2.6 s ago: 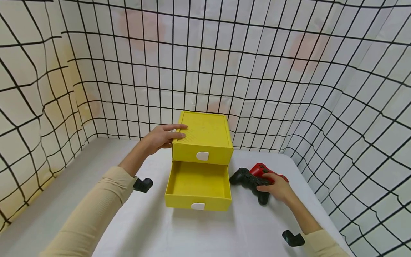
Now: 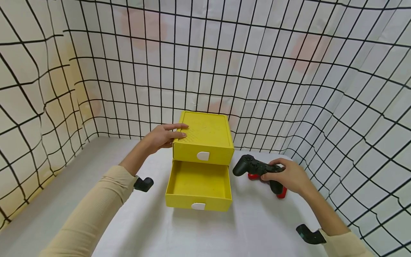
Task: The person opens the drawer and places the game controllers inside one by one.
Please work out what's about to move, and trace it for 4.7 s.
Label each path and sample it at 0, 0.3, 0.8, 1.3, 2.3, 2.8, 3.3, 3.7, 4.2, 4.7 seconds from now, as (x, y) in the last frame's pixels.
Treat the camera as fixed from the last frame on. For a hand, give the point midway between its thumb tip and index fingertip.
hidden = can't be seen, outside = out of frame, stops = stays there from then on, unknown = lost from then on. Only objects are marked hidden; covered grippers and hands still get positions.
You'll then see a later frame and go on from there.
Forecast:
black game controller: (259, 168) (258, 169) (251, 172) (236, 174) (219, 174) (210, 174) (204, 174) (201, 176) stops
right hand: (268, 171) (266, 171) (258, 174) (246, 176) (228, 176) (220, 176) (214, 176) (210, 177) stops

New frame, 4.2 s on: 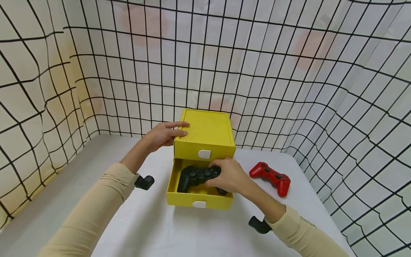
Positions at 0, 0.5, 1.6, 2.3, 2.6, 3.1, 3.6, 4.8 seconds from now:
yellow drawer with white handle: (200, 200) (200, 200) (200, 200) (200, 200) (200, 200) (200, 200) (200, 200) (201, 188)
right hand: (210, 177) (210, 179) (210, 181) (213, 177) (217, 176) (226, 182) (230, 188) (230, 174)

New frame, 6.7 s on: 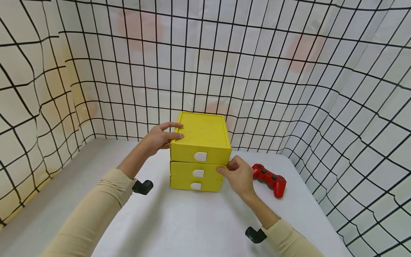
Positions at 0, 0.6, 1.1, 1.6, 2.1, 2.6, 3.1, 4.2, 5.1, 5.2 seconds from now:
yellow drawer with white handle: (196, 184) (196, 184) (196, 184) (196, 184) (196, 184) (196, 183) (195, 189) (195, 208) stops
right hand: (225, 168) (225, 167) (227, 168) (217, 182) (206, 185) (203, 186) (202, 192) (203, 211) (210, 200) (215, 194)

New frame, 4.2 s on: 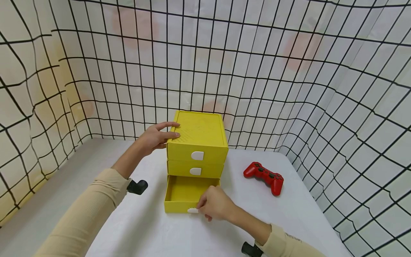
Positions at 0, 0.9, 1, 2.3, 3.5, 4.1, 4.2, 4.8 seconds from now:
right hand: (201, 211) (208, 199) (212, 193) (274, 167) (272, 175) stops

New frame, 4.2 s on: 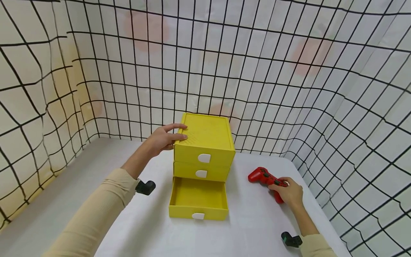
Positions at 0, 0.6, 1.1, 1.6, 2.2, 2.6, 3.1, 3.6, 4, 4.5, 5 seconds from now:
red game controller: (268, 180) (267, 177) (263, 175) (256, 181) (236, 186) (223, 187) (217, 187) (212, 189) (207, 190) (203, 191) (200, 191)
right hand: (277, 182) (276, 179) (271, 177) (262, 181) (243, 186) (231, 187) (224, 187) (219, 189) (215, 189) (210, 192) (207, 191)

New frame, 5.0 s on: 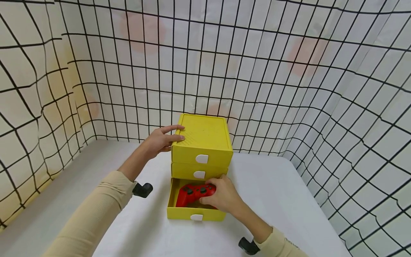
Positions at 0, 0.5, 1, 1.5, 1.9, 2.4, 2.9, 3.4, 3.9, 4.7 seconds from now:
yellow drawer with white handle: (196, 213) (196, 213) (196, 213) (196, 213) (196, 213) (196, 213) (196, 213) (196, 213) (196, 213) (196, 205)
right hand: (206, 192) (206, 194) (207, 196) (206, 195) (207, 194) (208, 193) (211, 203) (222, 211) (224, 211) (221, 195)

